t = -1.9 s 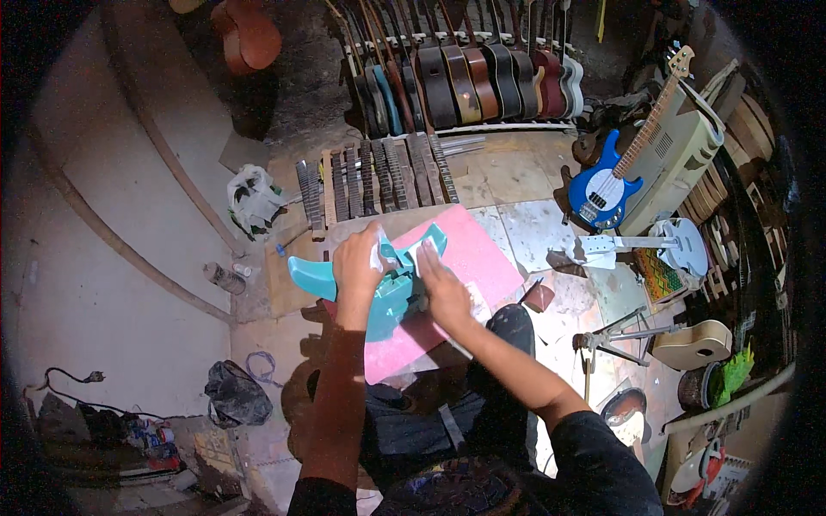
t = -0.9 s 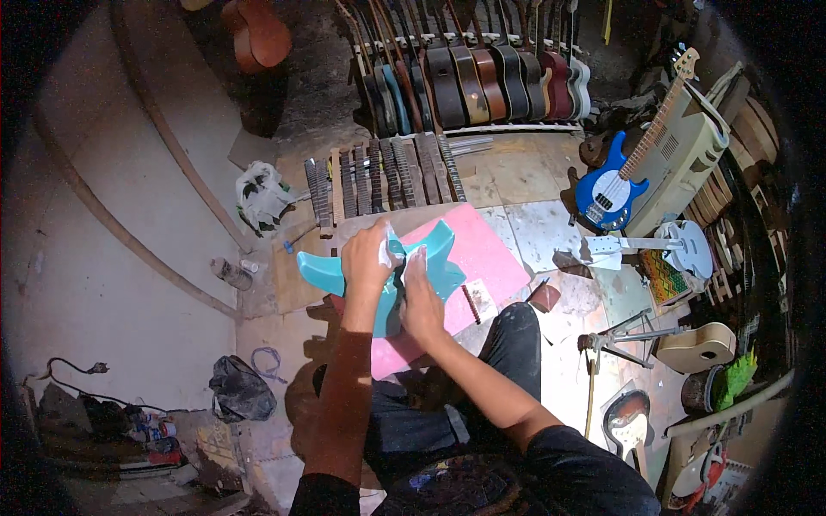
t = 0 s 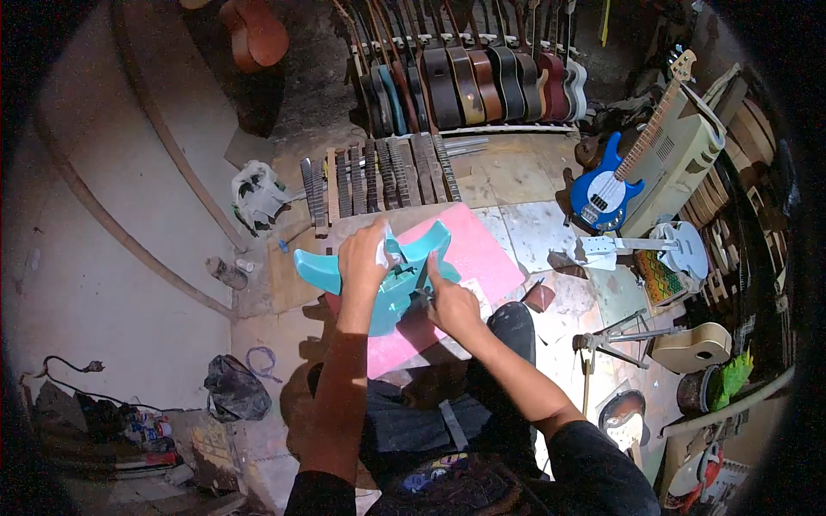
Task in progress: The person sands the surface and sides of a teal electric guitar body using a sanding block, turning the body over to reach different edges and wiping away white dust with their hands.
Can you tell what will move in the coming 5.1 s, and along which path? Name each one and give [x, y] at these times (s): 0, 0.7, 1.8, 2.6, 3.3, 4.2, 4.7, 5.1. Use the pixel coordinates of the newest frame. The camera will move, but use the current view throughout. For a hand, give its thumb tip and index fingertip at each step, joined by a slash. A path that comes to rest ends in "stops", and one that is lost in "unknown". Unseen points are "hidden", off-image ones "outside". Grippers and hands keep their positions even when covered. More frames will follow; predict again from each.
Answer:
teal electric guitar body: [390, 286] [389, 285] [389, 285] [394, 284] [392, 283] [398, 294] [408, 300] [397, 297]
white sanding pad: [423, 281] [399, 302] [436, 265] [440, 242] [428, 258] [421, 269] [443, 296] [434, 290]
left hand: [392, 254]/[382, 231] [388, 252]/[382, 232] [405, 250]/[388, 235] [403, 253]/[386, 236] [403, 254]/[387, 238] [400, 259]/[395, 247] [398, 267]/[389, 257] [401, 265]/[393, 257]
right hand: [433, 302]/[435, 252] [412, 308]/[408, 257] [448, 292]/[434, 260] [446, 274]/[437, 242] [447, 284]/[431, 249] [436, 300]/[421, 267] [440, 308]/[428, 282] [433, 317]/[434, 289]

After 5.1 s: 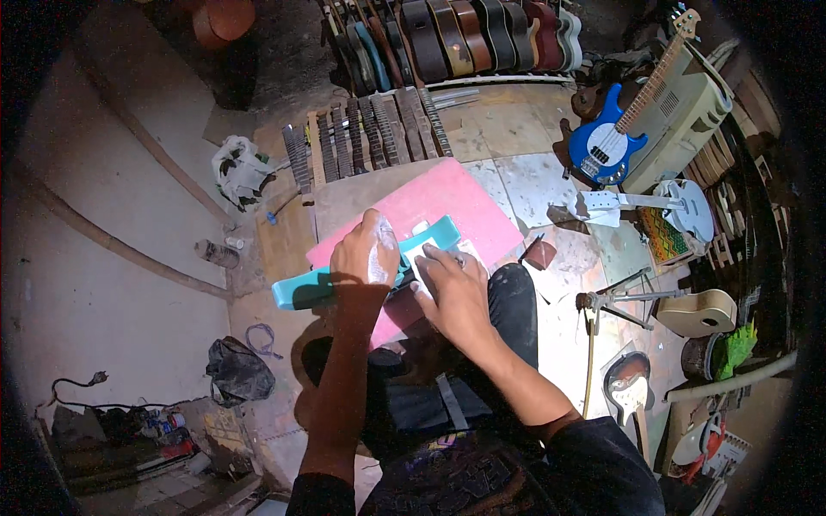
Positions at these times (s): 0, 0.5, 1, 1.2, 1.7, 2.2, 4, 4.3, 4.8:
white sanding pad: [422, 259] [425, 268] [424, 273] [419, 274] [421, 276] [426, 268] [416, 246] [420, 237] [433, 248]

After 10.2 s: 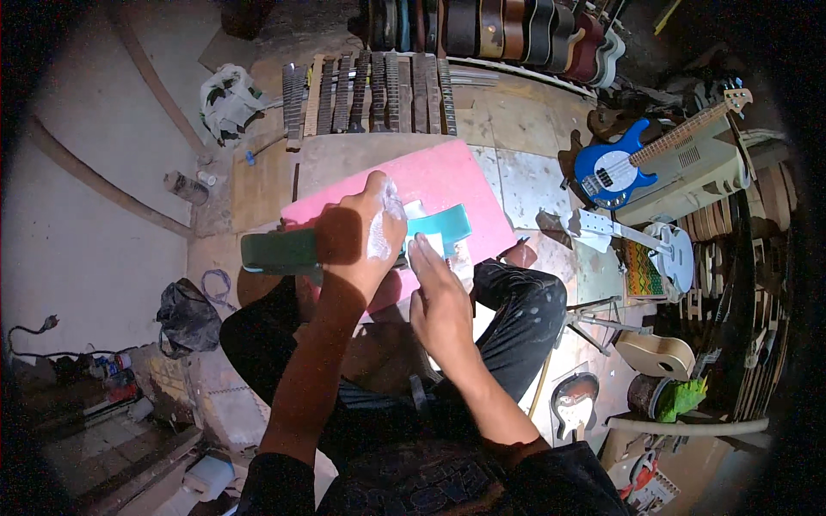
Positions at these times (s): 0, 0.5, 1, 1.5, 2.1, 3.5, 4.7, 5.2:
teal electric guitar body: [364, 245] [365, 250] [365, 249] [364, 254] [369, 244] [368, 251] [342, 257] [333, 240]
white sanding pad: [427, 246] [431, 228] [435, 238] [419, 264] [451, 229] [446, 222] [469, 238] [432, 262]
left hand: [388, 197]/[380, 188] [394, 210]/[386, 197] [393, 211]/[387, 197] [394, 215]/[387, 204] [396, 204]/[386, 186] [397, 208]/[384, 197] [330, 210]/[332, 198] [350, 237]/[320, 192]
right hand: [424, 285]/[417, 239] [426, 277]/[419, 235] [432, 280]/[425, 236] [419, 284]/[411, 238] [465, 264]/[446, 222] [448, 264]/[434, 221] [469, 263]/[464, 231] [398, 274]/[412, 231]

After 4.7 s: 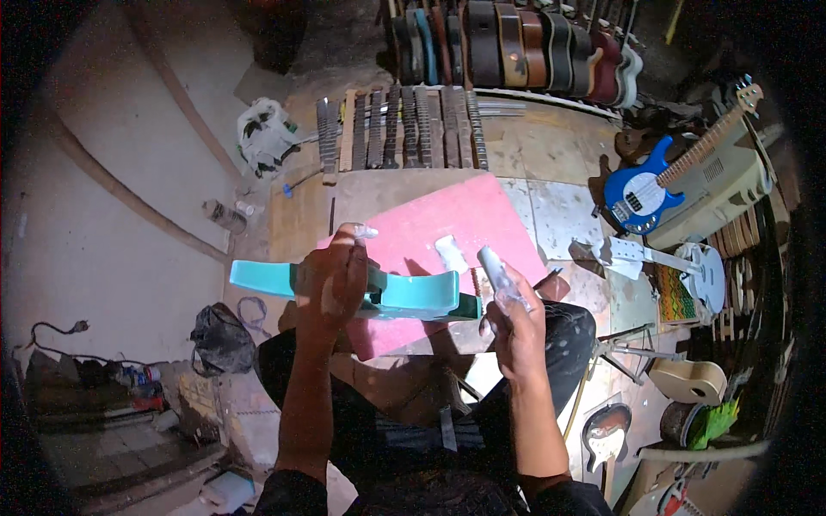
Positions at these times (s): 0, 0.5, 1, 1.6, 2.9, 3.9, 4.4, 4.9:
teal electric guitar body: [374, 292] [366, 275] [374, 277] [389, 284] [416, 269] [419, 263] [404, 275] [402, 280]
white sanding pad: [496, 273] [461, 297] [460, 299] [466, 295] [427, 273] [503, 269] [492, 244] [487, 247]
left hand: [363, 246]/[365, 236] [383, 272]/[354, 229] [380, 254]/[353, 225] [423, 276]/[357, 217] [395, 308]/[384, 273] [418, 276]/[418, 246] [463, 265]/[456, 243] [460, 264]/[457, 247]
right hand: [495, 297]/[491, 266] [427, 309]/[441, 267] [432, 305]/[445, 272] [435, 308]/[447, 277] [421, 285]/[422, 255] [500, 282]/[505, 249] [493, 266]/[487, 236] [487, 279]/[481, 242]

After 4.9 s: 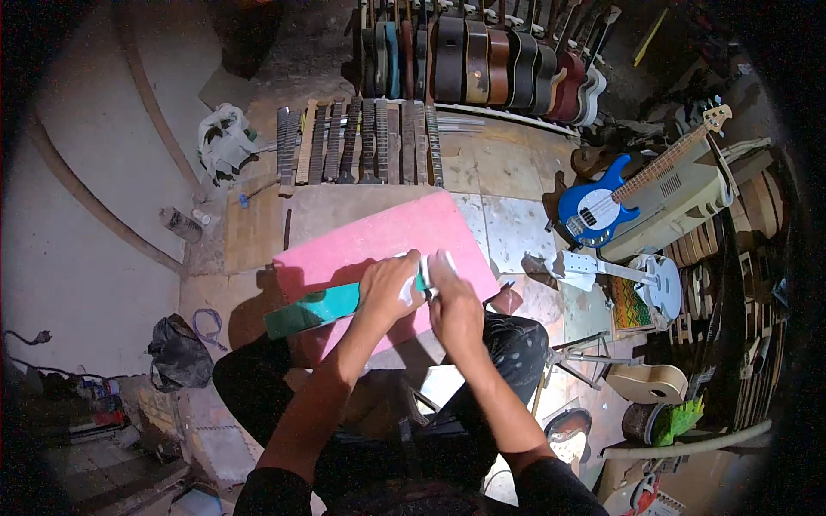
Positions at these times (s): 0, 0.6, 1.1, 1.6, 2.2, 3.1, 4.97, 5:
white sanding pad: [439, 266] [445, 273] [447, 283] [439, 273] [435, 270] [405, 281] [430, 266] [432, 267]
left hand: [411, 283]/[409, 265] [412, 290]/[411, 273] [412, 290]/[410, 273] [409, 289]/[410, 269] [410, 290]/[405, 267] [367, 286]/[365, 277] [363, 297]/[361, 289] [363, 298]/[362, 289]
right hand: [439, 297]/[433, 262] [447, 301]/[442, 265] [449, 306]/[444, 270] [442, 303]/[436, 267] [440, 297]/[432, 264] [423, 304]/[405, 272] [446, 296]/[436, 261] [442, 299]/[432, 264]

